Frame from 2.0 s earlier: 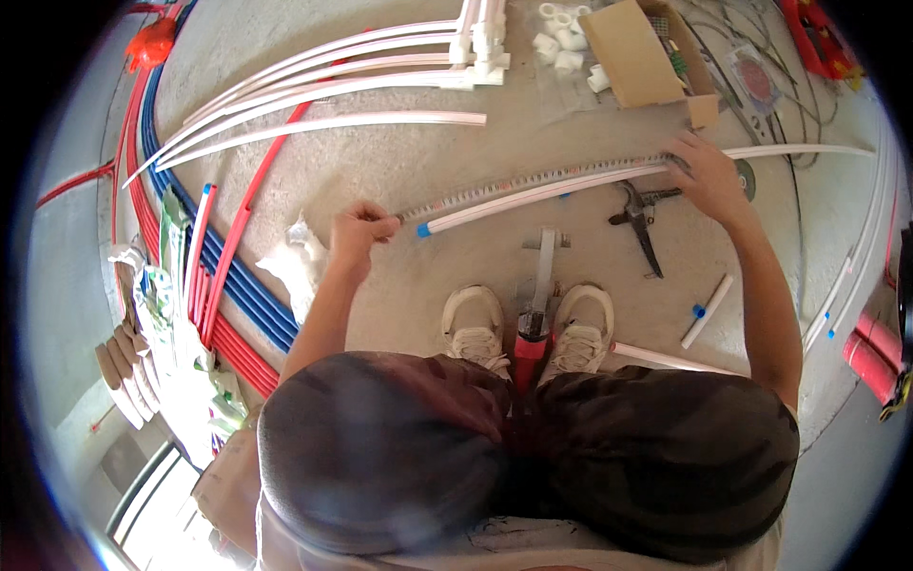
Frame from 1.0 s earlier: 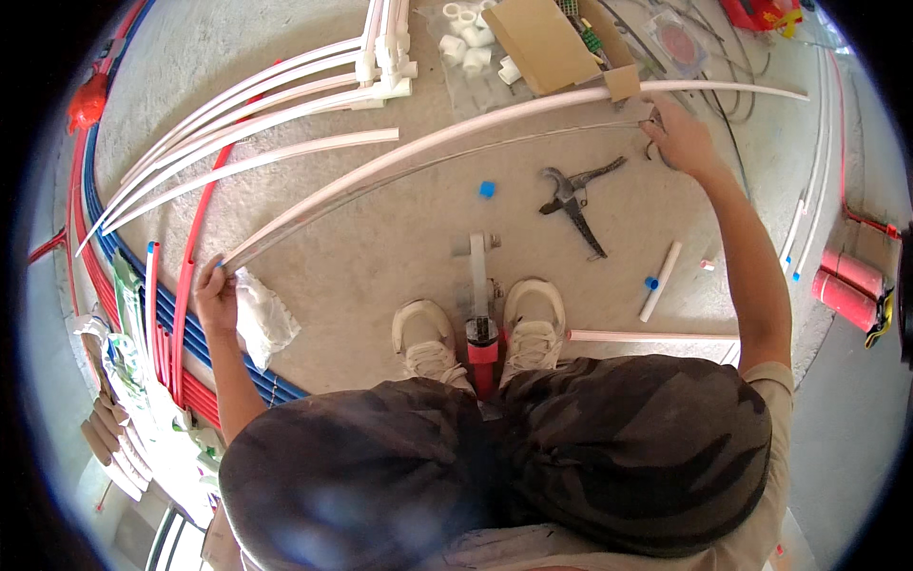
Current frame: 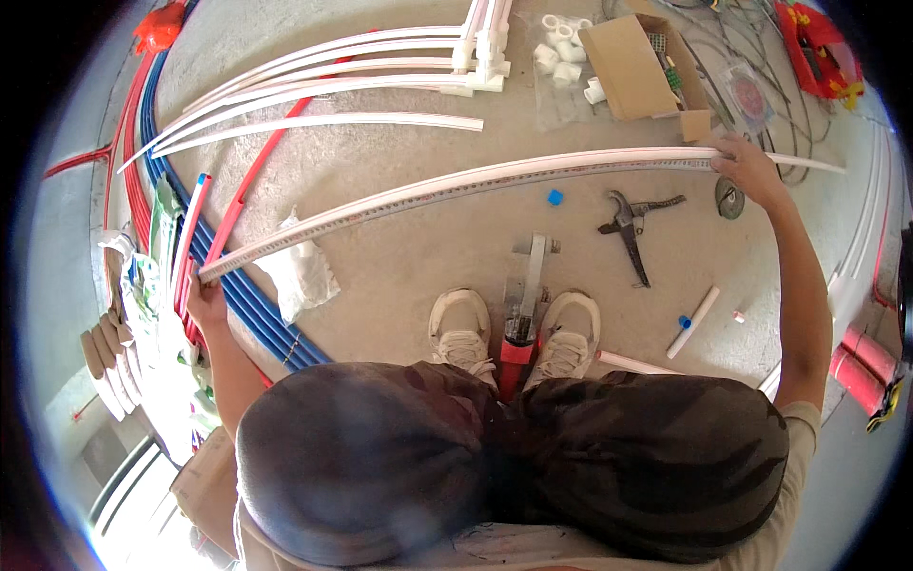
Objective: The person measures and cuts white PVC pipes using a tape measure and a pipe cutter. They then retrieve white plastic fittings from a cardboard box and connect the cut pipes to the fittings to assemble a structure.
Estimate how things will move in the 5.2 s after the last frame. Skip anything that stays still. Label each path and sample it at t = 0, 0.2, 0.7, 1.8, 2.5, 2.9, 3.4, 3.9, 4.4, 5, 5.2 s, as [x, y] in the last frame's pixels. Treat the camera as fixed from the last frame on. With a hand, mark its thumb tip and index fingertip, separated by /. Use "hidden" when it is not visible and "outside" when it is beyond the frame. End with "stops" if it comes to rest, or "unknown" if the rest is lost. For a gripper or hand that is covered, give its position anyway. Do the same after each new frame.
tape measure: [725, 161] [706, 152] [673, 181] [691, 179] [686, 166] [647, 166] [609, 164] [612, 165] [610, 211] [681, 203] [698, 212]
white PVC pipe: [456, 181] [425, 194] [279, 274] [505, 184] [514, 170] [491, 168] [537, 153] [540, 156] [398, 133] [388, 99] [382, 103]
left hand: [194, 271]/[201, 259] [198, 249]/[197, 248] [542, 185]/[529, 190] [409, 203]/[406, 224] [365, 204]/[357, 221] [411, 182]/[417, 185] [523, 158]/[508, 176] [521, 161]/[506, 177] [516, 126]/[498, 130] [510, 92]/[486, 90] [504, 92]/[481, 98]
right hand: [720, 167]/[715, 151] [705, 158]/[700, 140] [670, 183]/[671, 170] [681, 174]/[685, 168] [674, 166]/[677, 161] [641, 162]/[648, 155] [609, 160]/[618, 149] [609, 162]/[621, 152] [581, 217]/[610, 189] [656, 206]/[676, 191] [676, 214]/[695, 197]

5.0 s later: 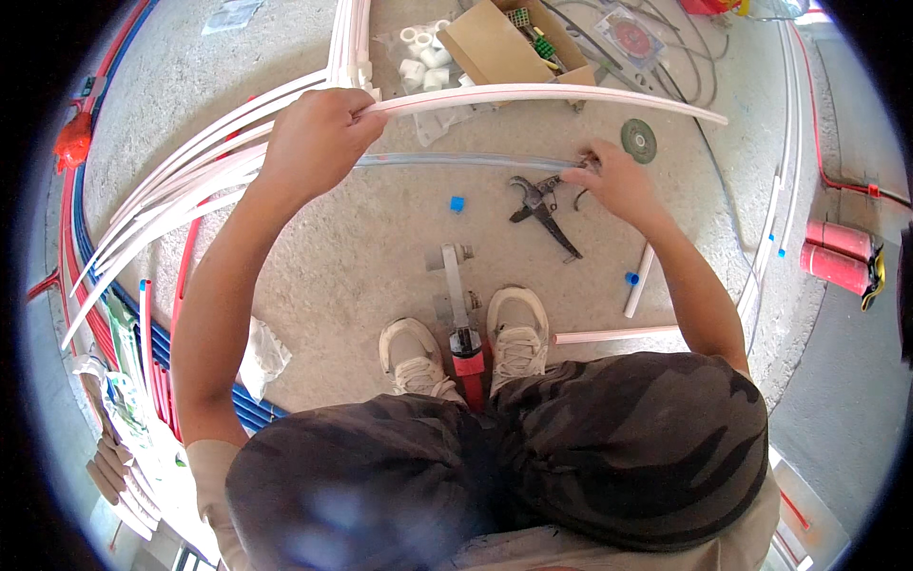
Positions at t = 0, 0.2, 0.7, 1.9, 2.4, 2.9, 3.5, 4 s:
tape measure: [589, 166] [611, 169] [583, 177] [638, 179] stops
white PVC pipe: [271, 161] [266, 167] [254, 182] [322, 189] [370, 182] [362, 189] [344, 188] [330, 194]
black pipe cutter: [538, 203] [538, 203] [538, 203] [550, 203] [510, 192] [504, 176] [505, 164] [500, 175]
left hand: [380, 117]/[360, 121] [373, 118]/[356, 131] [363, 117]/[353, 131] [441, 153]/[424, 155] [482, 152]/[460, 160] [479, 154]/[464, 162] [497, 157]/[463, 151] [495, 160]/[462, 152]
right hand: [565, 176]/[584, 156] [590, 178]/[605, 155] [563, 189]/[572, 169] [546, 233]/[558, 212] [491, 213]/[507, 202] [482, 203]/[497, 192] [494, 188]/[502, 168] [479, 202]/[497, 191]

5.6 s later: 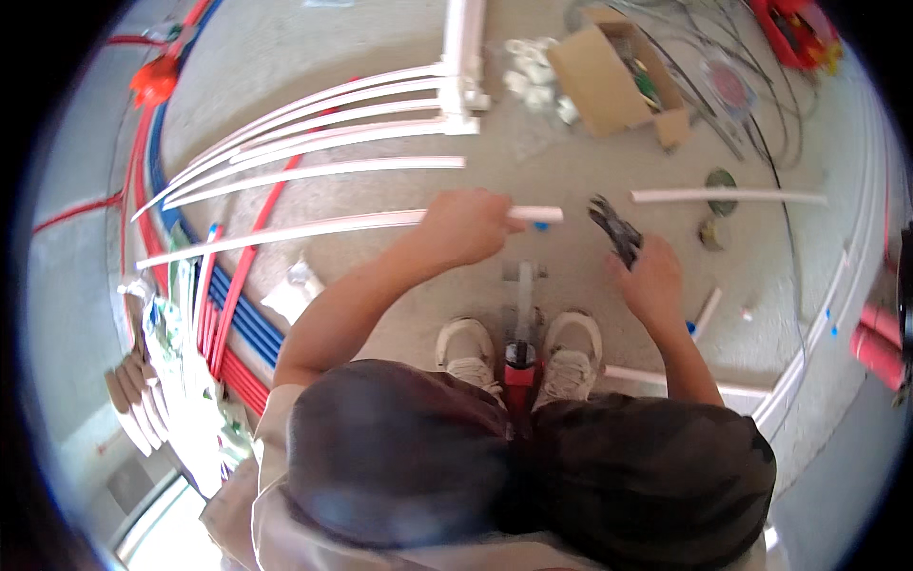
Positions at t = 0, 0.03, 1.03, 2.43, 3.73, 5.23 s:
white PVC pipe: [349, 223] [337, 217] [322, 203] hidden hidden [291, 221]
large cardboard box: [233, 514] [233, 514] hidden outside outside [256, 535]
left hand: [519, 228]/[494, 223] [516, 228]/[492, 224] [414, 198]/[420, 184] [349, 560]/[318, 542] [312, 499]/[306, 499] unknown
right hand: [615, 262]/[642, 246] [616, 263]/[644, 242] [618, 259]/[621, 238] [237, 541]/[206, 527] [241, 525]/[222, 523] unknown

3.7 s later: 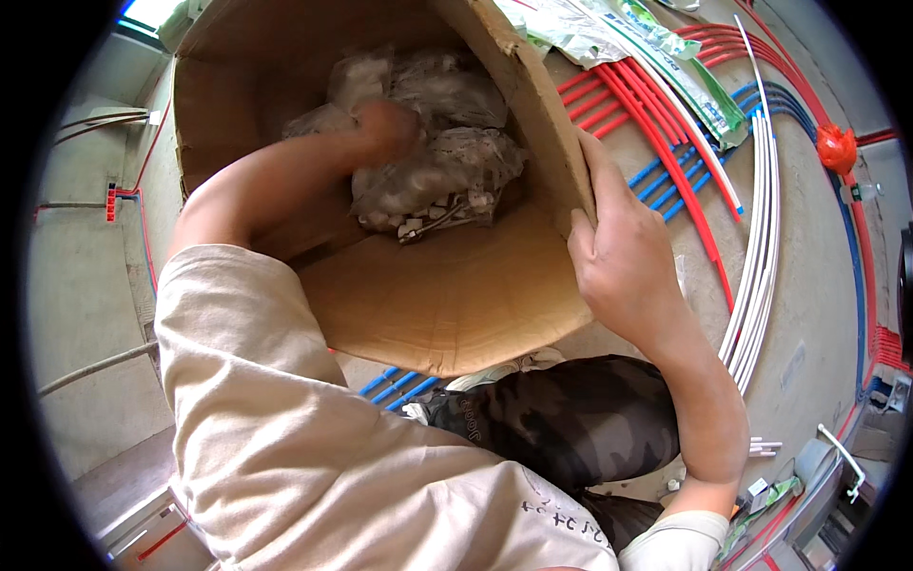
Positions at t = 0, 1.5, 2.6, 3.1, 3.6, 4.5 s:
large cardboard box: [385, 178] [636, 341] stops
clear printed plastic bag: hidden [801, 524] [716, 544] [682, 529] [674, 509] outside
white double-elbow fitting: hidden [797, 525] [715, 544] [692, 525] [694, 513] [670, 484]
left hand: [397, 155]/[397, 143] [820, 513]/[829, 498] [776, 515]/[766, 522] [676, 527]/[701, 513] [686, 516]/[678, 507] [516, 25]/[503, 22]
right hand: [580, 214]/[584, 133] [827, 529]/[828, 526] [700, 568]/[702, 570] [699, 550]/[701, 542] [684, 532]/[694, 523] [664, 510]/[678, 514]

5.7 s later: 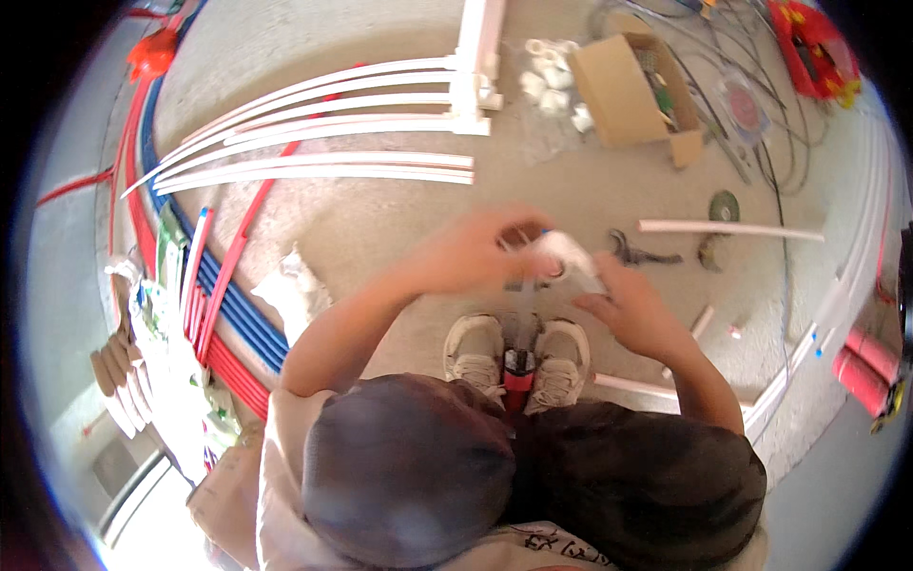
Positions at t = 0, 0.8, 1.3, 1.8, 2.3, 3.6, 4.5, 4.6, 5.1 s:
white PVC pipe: [314, 171] [308, 156] [291, 180] [330, 173] [361, 179] hidden [322, 183] [334, 181] [347, 187]
white PVC pipe: [314, 158] [304, 146] [286, 169] [324, 160] [357, 165] [53, 230] [299, 191] [292, 192] [318, 213]
white double-elbow fitting: [568, 260] [587, 186] [584, 191] hidden hidden [579, 217] stops
left hand: [531, 252]/[531, 226] [351, 142]/[361, 136] [307, 163]/[311, 150] [358, 151]/[354, 142] [376, 150]/[370, 138] unknown
right hand: [583, 301]/[593, 265] [592, 214]/[598, 188] [592, 200]/[599, 177] [552, 191]/[521, 157] [564, 213]/[549, 158] [648, 191]/[640, 176] [534, 221]/[538, 193] [507, 221]/[508, 191] [533, 199]/[528, 184]

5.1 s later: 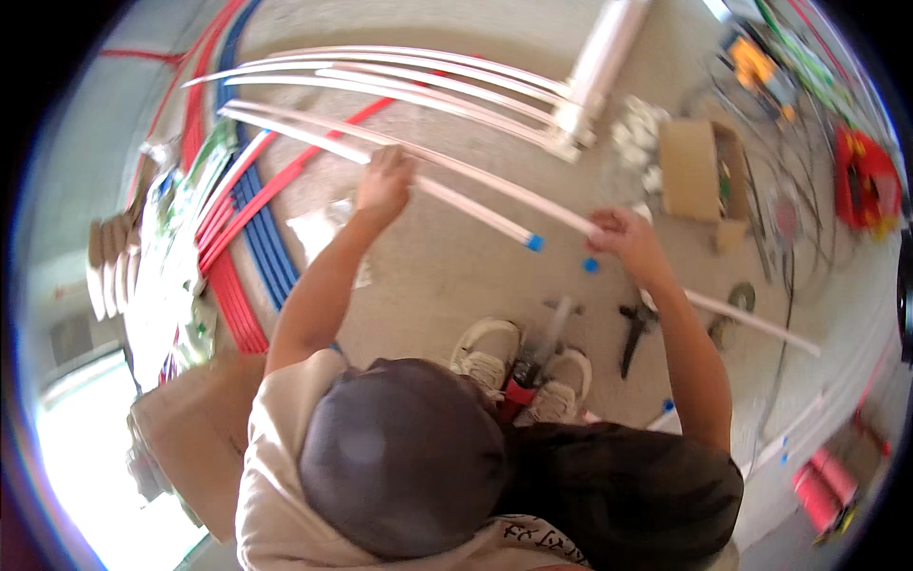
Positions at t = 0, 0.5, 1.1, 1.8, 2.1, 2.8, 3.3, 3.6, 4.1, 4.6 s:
white PVC pipe: [435, 157] [462, 159] [388, 189] [344, 150] [351, 152] [388, 101] [411, 92] [405, 98] [368, 111] [440, 116]
white PVC pipe: [392, 170] [362, 167] stops
blue pipe end cap: hidden hidden hidden hidden [657, 285] [678, 277] [686, 292] [686, 288] [699, 277] [693, 259]
left hand: [401, 182]/[408, 171] [517, 212]/[548, 182] [543, 280]/[526, 277] [467, 220]/[466, 215] [459, 209]/[447, 207] [499, 161]/[480, 150] [507, 170]/[521, 158] [505, 190]/[518, 165] [493, 193]/[464, 127] [515, 213]/[540, 176]
right hand: [595, 234]/[593, 220] [617, 217]/[587, 225] [581, 340]/[592, 306] [623, 325]/[639, 321] [649, 284]/[656, 280] [669, 278]/[675, 272] [676, 291]/[682, 285] [675, 288]/[680, 281] [689, 280]/[697, 271] [687, 262]/[696, 254]

